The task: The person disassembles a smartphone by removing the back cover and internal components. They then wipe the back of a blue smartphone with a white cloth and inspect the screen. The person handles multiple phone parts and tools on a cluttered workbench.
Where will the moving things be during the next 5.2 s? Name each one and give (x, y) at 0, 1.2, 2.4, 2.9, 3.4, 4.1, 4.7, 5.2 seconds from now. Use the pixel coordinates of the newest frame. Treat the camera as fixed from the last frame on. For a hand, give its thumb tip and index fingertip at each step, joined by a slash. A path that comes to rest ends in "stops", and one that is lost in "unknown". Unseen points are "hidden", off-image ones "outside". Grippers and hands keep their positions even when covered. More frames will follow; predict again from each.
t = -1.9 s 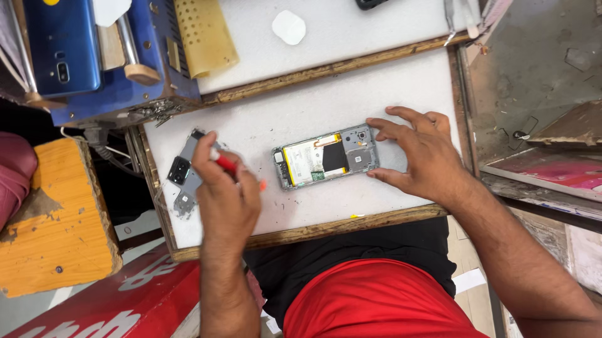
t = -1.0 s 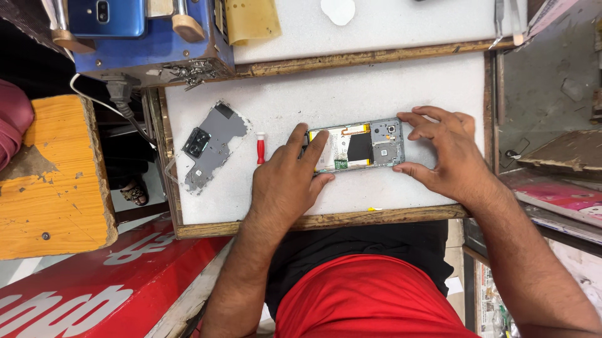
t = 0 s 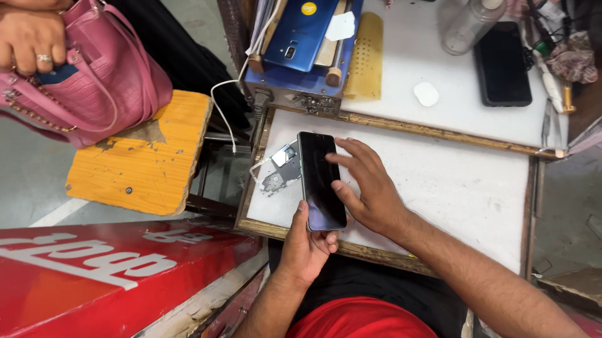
opened smartphone: (322, 180) (387, 176) (380, 179) (383, 169) (383, 177) (375, 185) stops
left hand: (300, 202)/(328, 205) (304, 122)/(304, 111) (370, 168)/(370, 158) (372, 170)/(371, 155) (373, 160)/(375, 150) (346, 157)/(350, 151) (347, 164)/(347, 168) (348, 164)/(347, 168)
right hand: (334, 185)/(330, 156) (388, 175)/(376, 132) (383, 184)/(391, 129) (363, 181)/(398, 129) (373, 182)/(399, 127) (381, 159)/(372, 144) (372, 165)/(374, 151) (371, 165)/(372, 154)

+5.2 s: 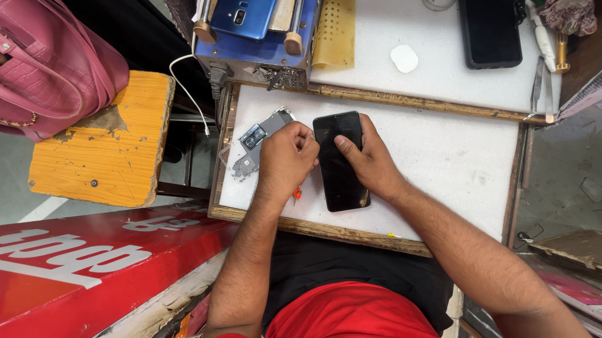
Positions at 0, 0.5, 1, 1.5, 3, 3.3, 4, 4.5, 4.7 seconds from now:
opened smartphone: (340, 162) (343, 162) (347, 159) (358, 151) (334, 154) stops
small red screwdriver: (298, 191) (298, 191) (298, 191) (305, 160) (340, 113) stops
SIM card tray: hidden (307, 135) (291, 132) (277, 133) stops
left hand: (313, 140)/(313, 144) (311, 136)/(313, 141) (282, 134)/(286, 138) (310, 177)/(296, 169) (340, 154)/(311, 112) (353, 147)/(312, 118) (357, 148)/(310, 118) (358, 151)/(310, 121) (359, 153)/(309, 122)
right hand: (338, 139)/(341, 126) (339, 135)/(342, 122) (347, 129)/(346, 117) (369, 121)/(360, 105) (364, 197)/(365, 181) (371, 198)/(362, 174) (370, 195)/(363, 168) (369, 191)/(368, 166) (368, 188)/(366, 168)

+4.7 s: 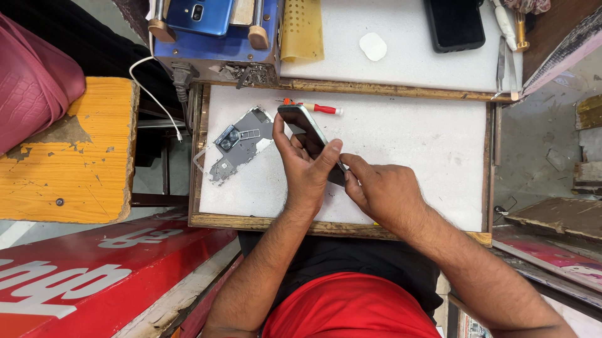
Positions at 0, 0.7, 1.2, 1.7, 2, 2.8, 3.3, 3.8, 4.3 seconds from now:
opened smartphone: (313, 144) (322, 146) (332, 149) (361, 153) (391, 162) (357, 168) (355, 170) (348, 165) (347, 164)
left hand: (336, 143)/(283, 117) (356, 166)/(294, 112) (358, 169)/(304, 116) (359, 166)/(339, 131) (372, 173)/(371, 140) (338, 162)/(321, 138) (334, 162)/(319, 155) (338, 151)/(317, 129) (336, 151)/(320, 129)
right hand: (349, 178)/(345, 158) (349, 148)/(348, 143) (362, 145)/(356, 135) (395, 150)/(381, 145) (420, 171)/(409, 155) (409, 180)/(397, 170) (406, 182)/(392, 172) (396, 193)/(378, 170) (392, 197)/(381, 174)

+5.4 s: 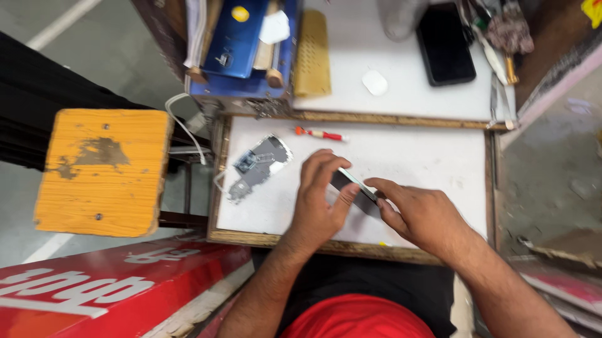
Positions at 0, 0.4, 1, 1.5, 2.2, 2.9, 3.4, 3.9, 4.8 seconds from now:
opened smartphone: (356, 191) (357, 188) (360, 174) (363, 180) (380, 177) (393, 186) (395, 189) (387, 193) (385, 196)
silver-grey phone midframe: hidden hidden hidden hidden hidden (394, 185) (396, 188) (388, 192) (385, 196)
left hand: (358, 186)/(347, 164) (363, 186)/(344, 138) (383, 200)/(335, 140) (380, 203)/(340, 148) (373, 207)/(357, 149) (366, 215)/(358, 175) (363, 228)/(367, 182) (358, 229)/(358, 189) (356, 229)/(355, 211)
right hand: (381, 206)/(372, 183) (374, 189)/(372, 160) (382, 180)/(381, 155) (394, 175)/(388, 165) (417, 185)/(401, 155) (430, 183)/(423, 176) (440, 205)/(444, 173) (424, 208)/(413, 165) (419, 215)/(409, 174)

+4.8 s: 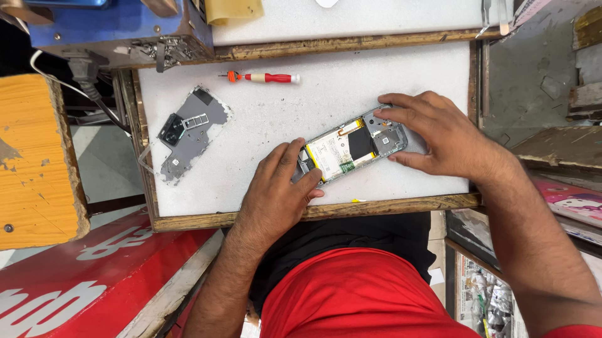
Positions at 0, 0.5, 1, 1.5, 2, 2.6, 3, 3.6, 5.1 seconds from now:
opened smartphone: (350, 147) (353, 143) (366, 140) (379, 140) (372, 134) (373, 144) (376, 141) (372, 139) (355, 148)
silver-grey phone midframe: (351, 146) (354, 143) (360, 143) (370, 143) (363, 132) (354, 137) (357, 134) (355, 133) (341, 128)
left hand: (321, 192)/(317, 171) (333, 189)/(332, 164) (339, 183)/(346, 160) (337, 184)/(338, 160) (339, 172)/(353, 147) (334, 168)/(335, 157) (340, 170)/(334, 152) (332, 170)/(349, 139) (327, 157)/(336, 130)
right hand: (393, 162)/(377, 115) (378, 165)/(376, 125) (381, 163)/(382, 124) (382, 173)/(402, 111) (376, 159)/(397, 106) (365, 165)/(388, 102) (367, 158)/(386, 93) (361, 155)/(388, 91) (349, 162)/(360, 93)

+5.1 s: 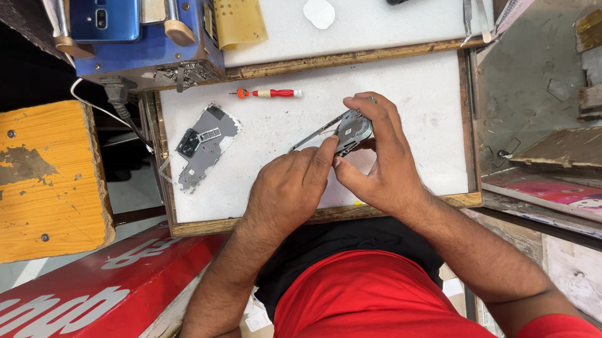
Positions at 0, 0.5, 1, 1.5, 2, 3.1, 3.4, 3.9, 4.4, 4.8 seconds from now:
opened smartphone: (339, 143) (355, 156) (375, 156) (351, 160) stops
silver-grey phone midframe: (335, 133) (340, 134) (367, 132) (356, 138) (347, 123) (345, 120) (345, 120) (331, 133) (358, 150) (356, 152)
left hand: (324, 160)/(330, 135) (334, 157)/(343, 129) (361, 151)/(368, 126) (315, 163)/(306, 131) (298, 152)/(296, 136) (293, 143)/(294, 129) (294, 142)/(296, 128) (295, 153)/(288, 132) (308, 182)/(308, 172) (314, 196)/(312, 183)
right hand: (344, 164)/(350, 101) (368, 174)/(371, 101) (385, 180)/(393, 107) (397, 130)/(386, 113) (382, 110)/(376, 94) (378, 109)/(375, 93) (378, 108)/(373, 92) (370, 127)/(370, 94) (340, 185)/(332, 176) (341, 183)/(337, 177)

